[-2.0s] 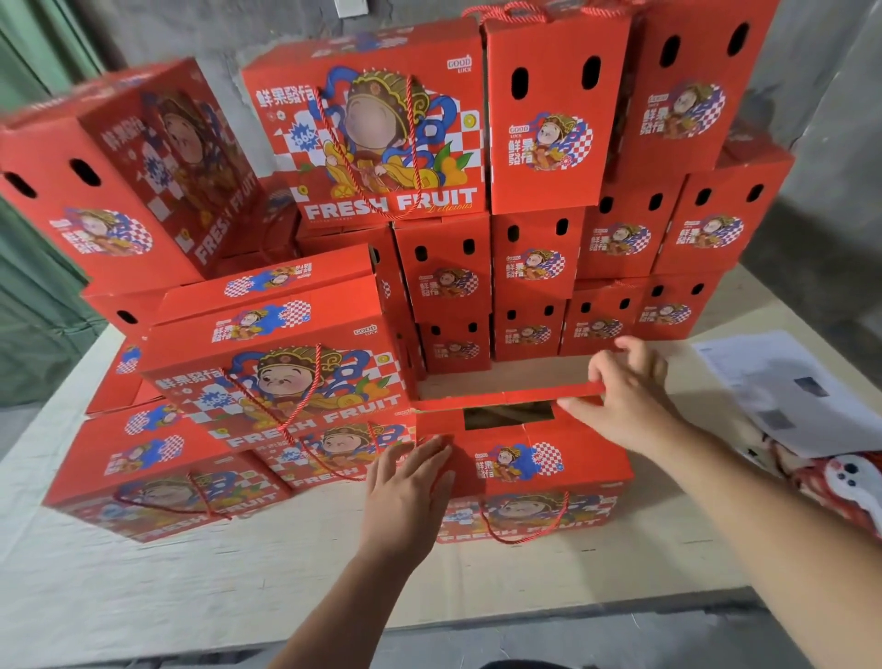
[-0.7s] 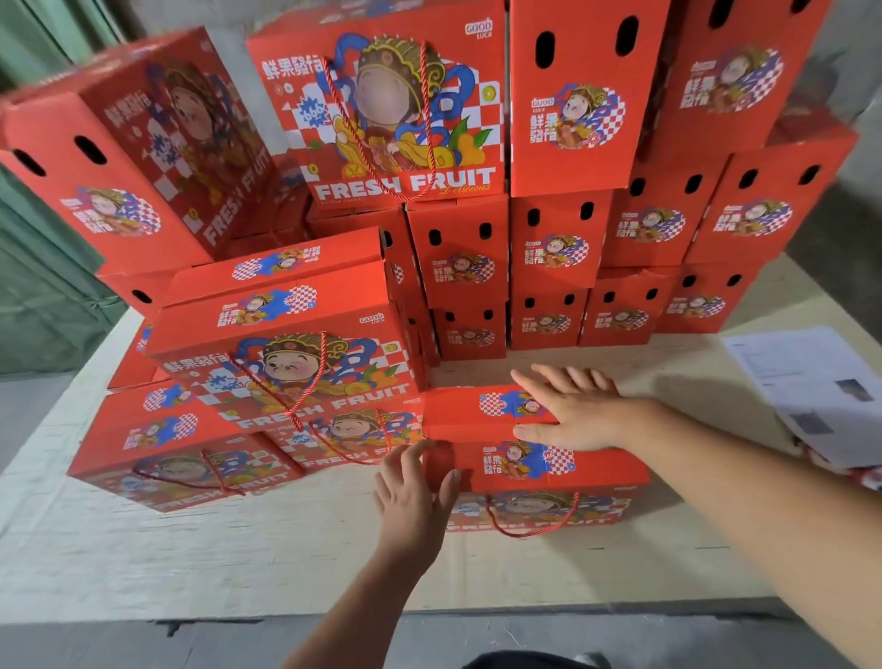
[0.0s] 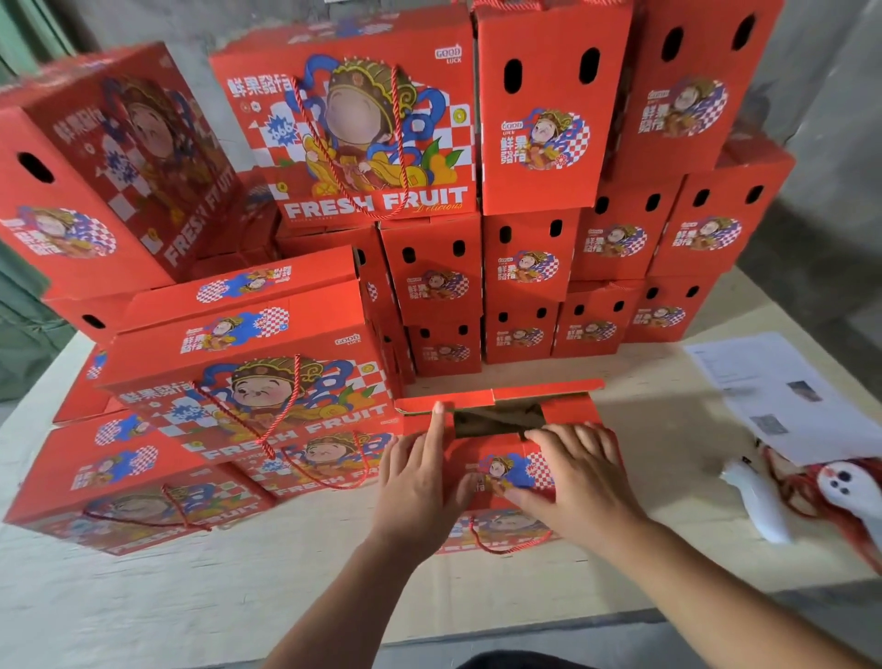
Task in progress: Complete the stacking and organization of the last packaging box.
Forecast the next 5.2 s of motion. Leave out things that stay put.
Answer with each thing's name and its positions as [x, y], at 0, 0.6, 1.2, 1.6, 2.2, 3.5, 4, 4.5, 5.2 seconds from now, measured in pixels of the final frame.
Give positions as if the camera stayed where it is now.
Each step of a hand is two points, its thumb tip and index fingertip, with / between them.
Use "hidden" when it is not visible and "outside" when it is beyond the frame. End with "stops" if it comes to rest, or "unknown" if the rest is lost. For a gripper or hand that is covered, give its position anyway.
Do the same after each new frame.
red fruit gift box with rope handles: [504, 472] [511, 475] [531, 459] [524, 461] [562, 452] [555, 462] stops
left hand: [476, 470]/[433, 404] [462, 432]/[450, 405] [560, 462]/[530, 485] [478, 384]/[422, 365] [449, 448]/[468, 444] [453, 482]/[443, 408] [477, 447]/[496, 446] [477, 428]/[449, 384] [436, 485]/[451, 488]
right hand: [508, 488]/[534, 437] [522, 489]/[539, 441] [606, 377]/[648, 361] [572, 457]/[576, 403] [637, 367]/[672, 367] [636, 459]/[632, 425] [632, 446]/[634, 436] [623, 426]/[628, 366] [669, 503]/[668, 513]

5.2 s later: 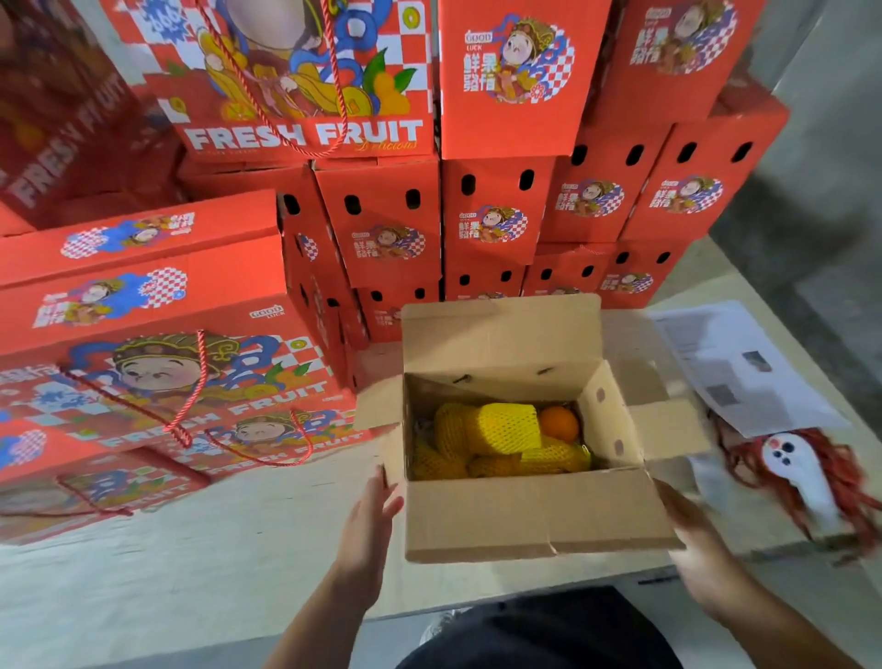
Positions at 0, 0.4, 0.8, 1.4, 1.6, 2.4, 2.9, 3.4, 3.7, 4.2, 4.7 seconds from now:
red fruit gift box with rope handles: [517, 444] [512, 435] [510, 433] [503, 426] [500, 422] [493, 420] [503, 399] [501, 360] [493, 366] [482, 410] [489, 415]
left hand: [383, 467]/[402, 467] [438, 412]/[449, 379] [418, 451]/[423, 392] [396, 426]/[393, 390] [396, 425]/[405, 372] [426, 420]/[406, 390] [445, 405]/[421, 375] [411, 330]/[406, 336] [400, 342]/[400, 346] [420, 404]/[413, 387] [435, 429]/[409, 383]
right hand: [625, 484]/[624, 490] [588, 392]/[574, 369] [600, 425]/[603, 382] [617, 436]/[595, 389] [618, 489]/[602, 396] [572, 404]/[601, 352] [558, 448]/[589, 345] [564, 408]/[602, 314] [554, 407]/[589, 317] [534, 451]/[567, 350] [571, 406]/[580, 368]

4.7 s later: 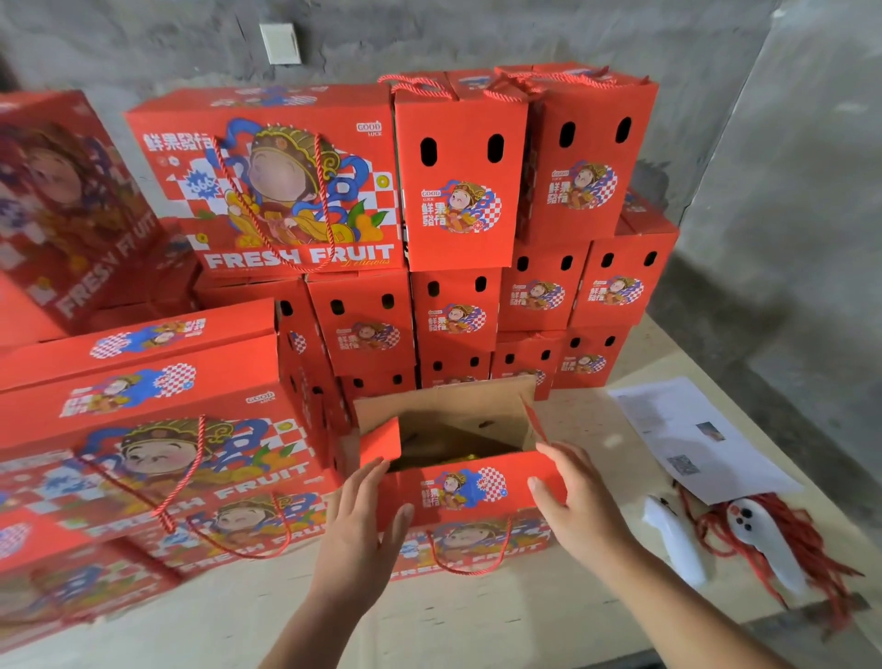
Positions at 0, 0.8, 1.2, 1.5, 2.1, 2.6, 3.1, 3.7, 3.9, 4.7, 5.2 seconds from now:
left hand: [407, 502]/[385, 461] [432, 524]/[390, 463] [442, 541]/[398, 467] [438, 552]/[397, 480] [441, 540]/[393, 469] [443, 544]/[399, 480] [443, 537]/[392, 473] [401, 473]/[376, 454] [389, 468]/[331, 424] [429, 469]/[396, 427] [428, 456]/[397, 423]
right hand: [531, 477]/[538, 441] [517, 485]/[532, 432] [512, 478]/[533, 420] [512, 475]/[521, 429] [511, 472]/[525, 450] [517, 467]/[524, 455] [513, 466]/[557, 406] [511, 448]/[523, 403] [498, 456]/[540, 385] [501, 448]/[506, 400] [495, 430]/[501, 394]

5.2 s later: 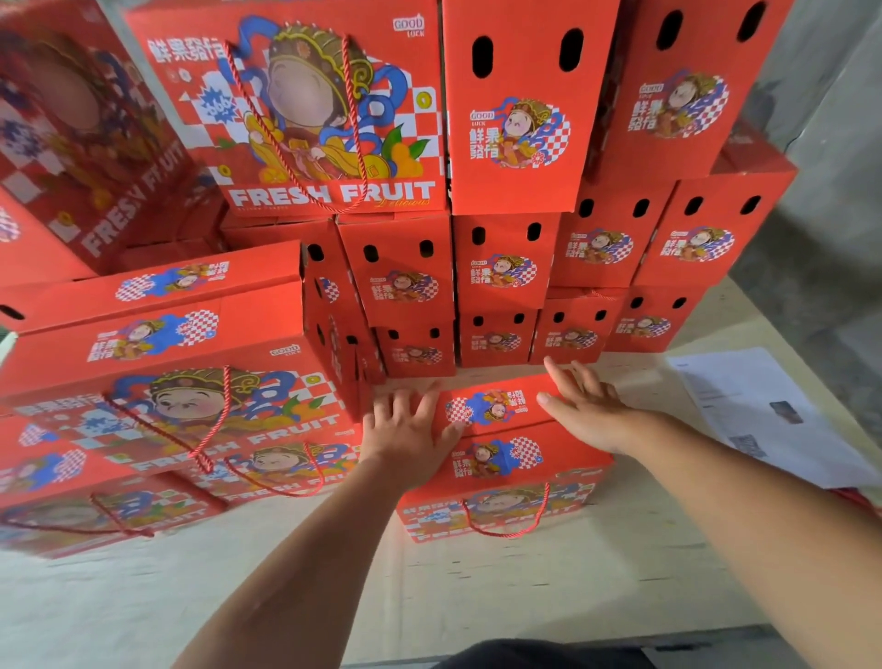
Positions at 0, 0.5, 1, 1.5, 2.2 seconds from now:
red fruit gift box with rope handles: [499, 458] [516, 465] [528, 409] [544, 436] [527, 405]
left hand: [462, 421]/[431, 381] [434, 442]/[434, 409] [409, 370]/[428, 360] [495, 446]/[510, 453] [547, 409]/[546, 425]
right hand: [537, 399]/[546, 359] [573, 411]/[572, 424] [647, 355]/[615, 354] [568, 407]/[575, 375] [568, 368]/[579, 327]

